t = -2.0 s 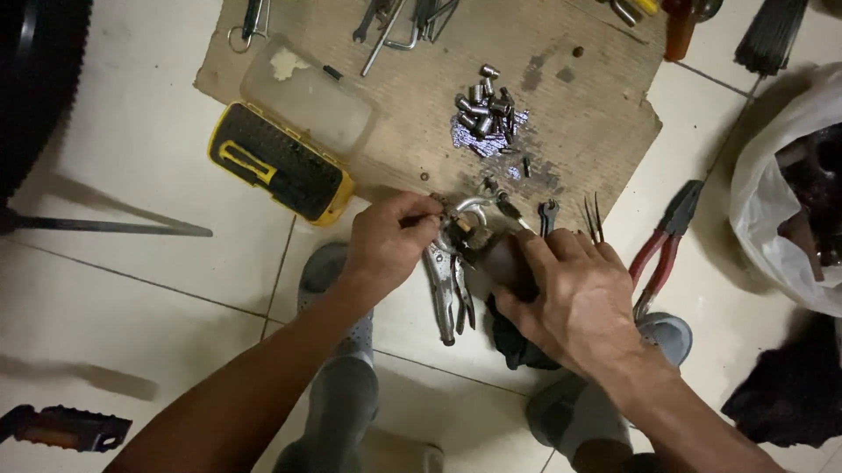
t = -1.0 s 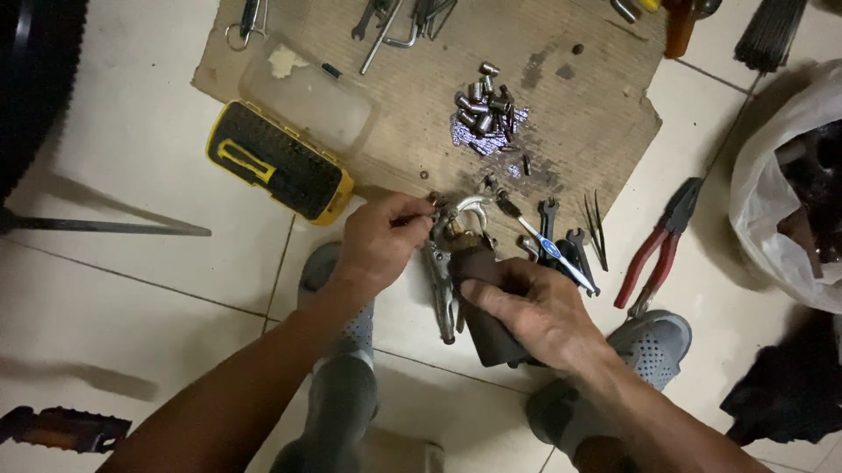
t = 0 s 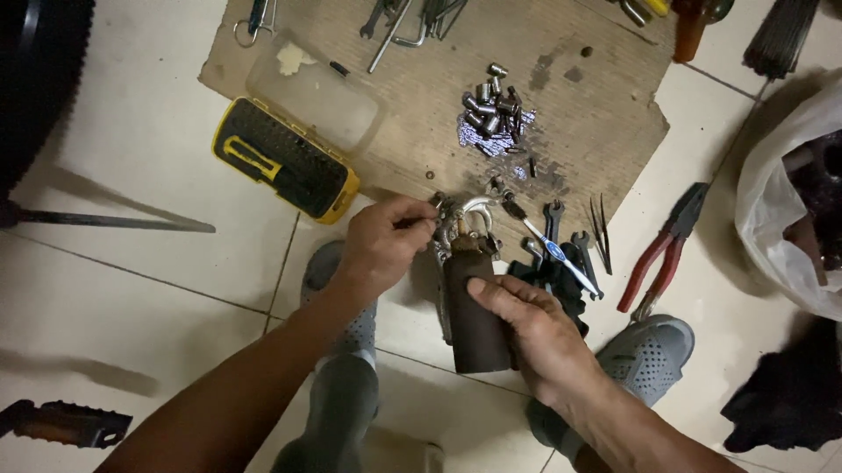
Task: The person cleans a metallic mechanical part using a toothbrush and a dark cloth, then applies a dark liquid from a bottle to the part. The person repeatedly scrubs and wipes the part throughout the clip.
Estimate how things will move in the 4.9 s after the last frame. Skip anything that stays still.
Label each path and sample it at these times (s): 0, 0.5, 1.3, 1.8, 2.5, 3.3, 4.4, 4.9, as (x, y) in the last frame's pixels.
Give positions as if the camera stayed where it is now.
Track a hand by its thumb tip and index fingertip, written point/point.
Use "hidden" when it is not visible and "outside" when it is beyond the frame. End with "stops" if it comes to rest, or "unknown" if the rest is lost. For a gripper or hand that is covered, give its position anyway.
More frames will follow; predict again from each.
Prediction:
right hand: (474, 286)/(466, 277) (473, 286)/(462, 287) (471, 289)/(457, 278) (471, 287)/(456, 280) (472, 287)/(468, 290) (478, 293)/(480, 295) (467, 288)/(478, 286) (469, 293)/(459, 287)

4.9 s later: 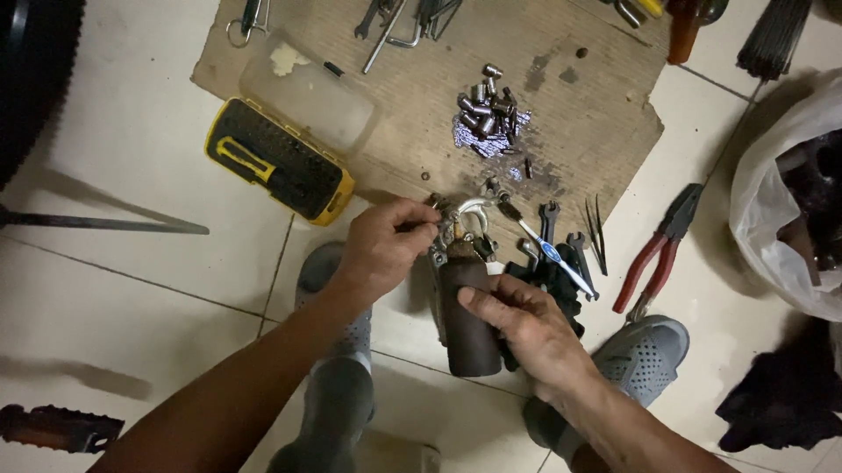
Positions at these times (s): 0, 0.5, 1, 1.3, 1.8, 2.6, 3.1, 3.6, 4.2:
dark brown bottle with nozzle: (470, 313) (470, 313) (471, 312) (472, 311) (474, 310) (485, 301) (491, 299) (495, 311) (714, 137)
right hand: (463, 295)/(454, 289) (463, 294)/(457, 296) (465, 292)/(457, 296) (466, 289)/(460, 293) (470, 289)/(460, 288) (489, 276)/(472, 277) (495, 269)/(478, 273) (494, 296)/(486, 287) (690, 153)/(763, 125)

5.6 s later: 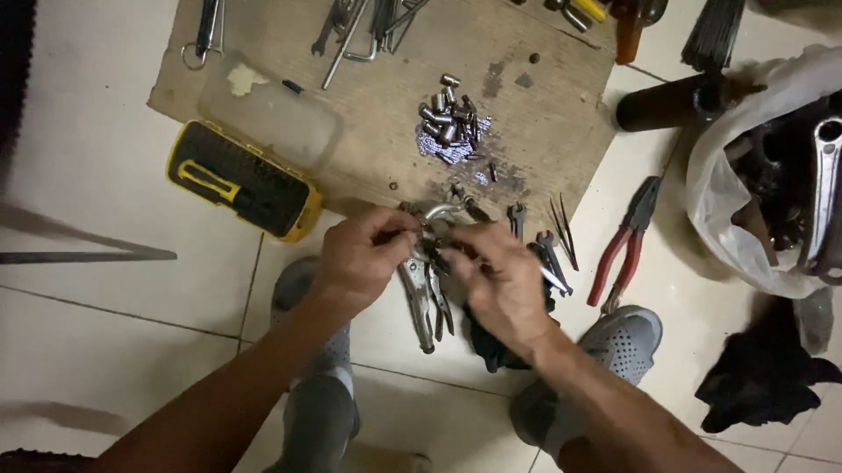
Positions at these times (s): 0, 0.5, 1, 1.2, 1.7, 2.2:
left hand: (411, 236)/(412, 221) (417, 230)/(421, 218) (414, 227)/(413, 214) (417, 224)/(416, 213) stops
right hand: (441, 252)/(441, 235) (430, 237)/(427, 233) (437, 227)/(429, 230) (432, 229)/(426, 233) (432, 230)/(428, 233) (432, 224)/(430, 215)

